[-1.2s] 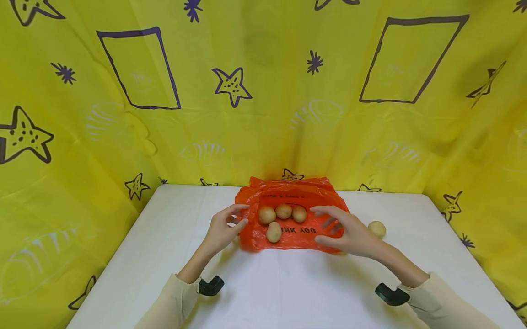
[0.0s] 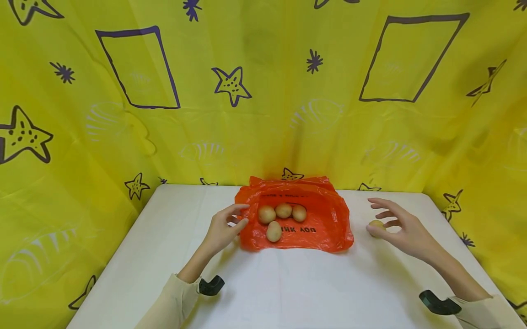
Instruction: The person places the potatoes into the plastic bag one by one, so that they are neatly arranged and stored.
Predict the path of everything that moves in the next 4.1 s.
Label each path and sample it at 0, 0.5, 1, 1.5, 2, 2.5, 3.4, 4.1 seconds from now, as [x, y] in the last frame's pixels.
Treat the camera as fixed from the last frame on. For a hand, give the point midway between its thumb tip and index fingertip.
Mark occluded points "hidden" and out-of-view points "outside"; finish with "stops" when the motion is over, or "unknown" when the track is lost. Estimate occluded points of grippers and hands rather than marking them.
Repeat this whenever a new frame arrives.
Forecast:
right hand: [373, 215] [378, 218] [381, 221] [379, 226] [379, 228] stops

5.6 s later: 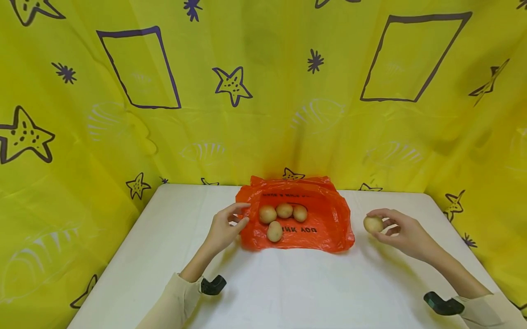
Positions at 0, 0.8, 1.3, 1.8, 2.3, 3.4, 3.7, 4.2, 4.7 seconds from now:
small yellow potato: [373, 224] [361, 221] [349, 220] [331, 222] [312, 224] [294, 228] [291, 229] stops
right hand: [375, 228] [362, 225] [351, 224] [334, 225] [315, 228] [294, 229] [292, 230] stops

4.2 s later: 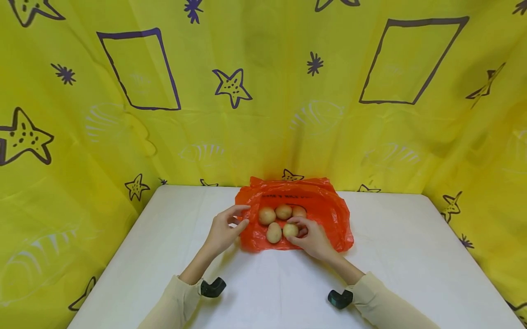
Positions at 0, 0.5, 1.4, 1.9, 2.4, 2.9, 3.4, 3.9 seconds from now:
left hand: [253, 216] [253, 216] [252, 217] [251, 218] [254, 220] [252, 221] [246, 220] [237, 219]
right hand: [290, 231] [289, 230] [291, 231] [295, 230] [301, 227] [304, 223] [310, 220] [320, 219]

